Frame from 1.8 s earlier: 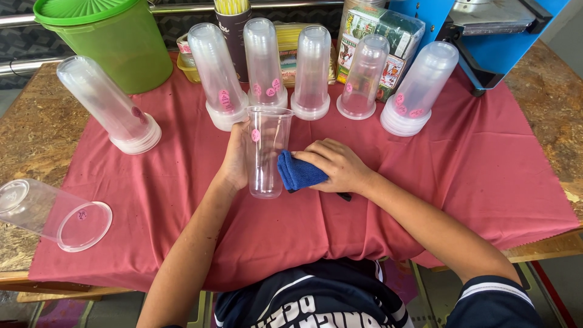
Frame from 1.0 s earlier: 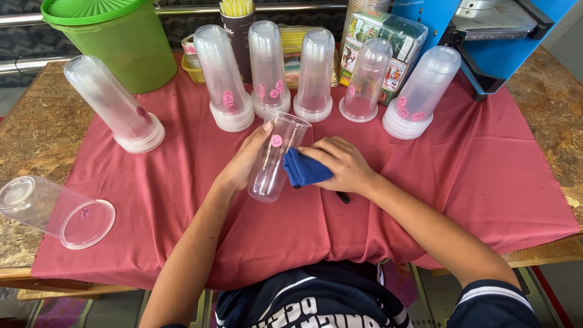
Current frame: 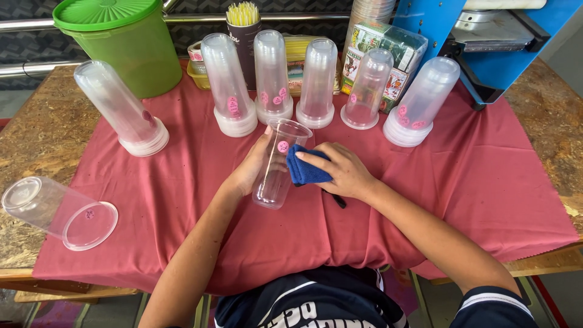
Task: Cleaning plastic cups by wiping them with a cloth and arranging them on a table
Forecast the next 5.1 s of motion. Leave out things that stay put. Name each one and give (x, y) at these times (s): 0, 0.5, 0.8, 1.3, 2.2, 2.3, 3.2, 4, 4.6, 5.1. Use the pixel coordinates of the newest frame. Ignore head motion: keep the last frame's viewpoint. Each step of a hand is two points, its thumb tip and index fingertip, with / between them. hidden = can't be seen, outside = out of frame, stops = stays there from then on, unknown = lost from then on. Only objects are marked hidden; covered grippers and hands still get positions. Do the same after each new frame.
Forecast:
clear plastic cup with pink sticker: (280, 164) (275, 156) (272, 154) (273, 154) (267, 149) (265, 148) (267, 126) (278, 130) (283, 140) (276, 130)
folded blue cloth: (307, 166) (301, 181) (300, 184) (298, 187) (298, 184) (298, 185) (311, 158) (320, 141) (317, 153) (316, 153)
left hand: (271, 123)/(287, 135) (265, 120)/(278, 131) (260, 121)/(265, 128) (262, 121)/(272, 131) (252, 119)/(257, 122) (248, 120)/(250, 119) (286, 144)/(266, 111) (292, 149)/(284, 115) (297, 160)/(301, 126) (288, 148)/(279, 112)
right hand: (308, 176)/(299, 156) (304, 189)/(291, 171) (303, 193)/(289, 175) (301, 195)/(285, 179) (301, 193)/(284, 174) (301, 194)/(284, 175) (312, 167)/(309, 141) (322, 152)/(317, 124) (318, 164)/(314, 138) (316, 162)/(311, 138)

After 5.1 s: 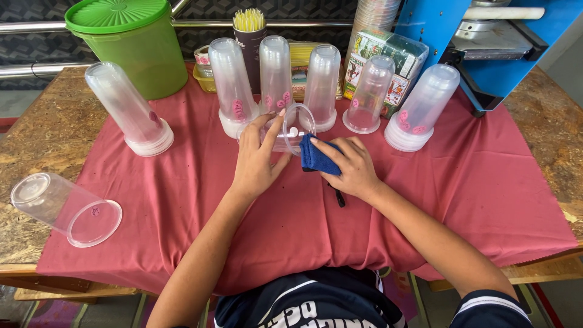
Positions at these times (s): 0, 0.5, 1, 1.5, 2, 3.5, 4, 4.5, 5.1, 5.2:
clear plastic cup with pink sticker: (280, 133) (279, 135) (290, 141) (285, 143) (281, 138) (284, 133) stops
folded blue cloth: (318, 156) (318, 153) (328, 141) (318, 154) (316, 160) (319, 153) (324, 145) stops
left hand: (291, 150)/(283, 115) (293, 151)/(283, 115) (299, 164)/(297, 124) (300, 165)/(301, 127) (293, 160)/(292, 120) (294, 154)/(281, 114) (295, 158)/(286, 117) stops
right hand: (318, 165)/(313, 141) (319, 164)/(315, 138) (329, 151)/(329, 124) (320, 165)/(316, 139) (317, 169)/(310, 145) (320, 163)/(317, 136) (324, 156)/(322, 129) stops

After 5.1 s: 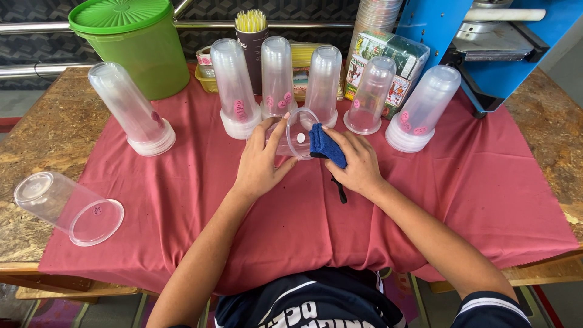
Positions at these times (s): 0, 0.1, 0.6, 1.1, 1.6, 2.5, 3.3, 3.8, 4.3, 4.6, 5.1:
clear plastic cup with pink sticker: (287, 136) (287, 136) (287, 135) (286, 136) (285, 134) (284, 134) (250, 122) (255, 124) stops
folded blue cloth: (325, 145) (325, 145) (325, 146) (325, 146) (326, 144) (327, 143) (312, 160) stops
left hand: (295, 158)/(286, 117) (296, 158)/(287, 118) (296, 158)/(287, 118) (296, 158)/(287, 117) (296, 156)/(284, 114) (296, 155)/(282, 115) (248, 122)/(212, 104) (245, 123)/(214, 106) (243, 122)/(217, 105) (240, 122)/(219, 105) (236, 122)/(220, 105)
right hand: (325, 157)/(322, 128) (325, 157)/(322, 128) (325, 157)/(323, 129) (325, 157)/(322, 129) (325, 157)/(323, 129) (329, 153)/(326, 125) (318, 171)/(309, 144) (318, 171)/(309, 145) stops

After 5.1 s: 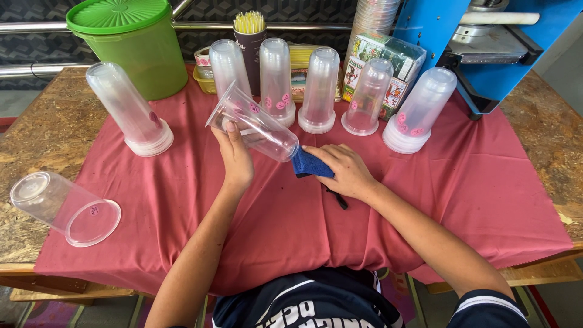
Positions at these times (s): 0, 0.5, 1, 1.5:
left hand: (236, 123)/(220, 106) (233, 123)/(222, 106) (237, 124)/(229, 109) (226, 123)/(234, 114)

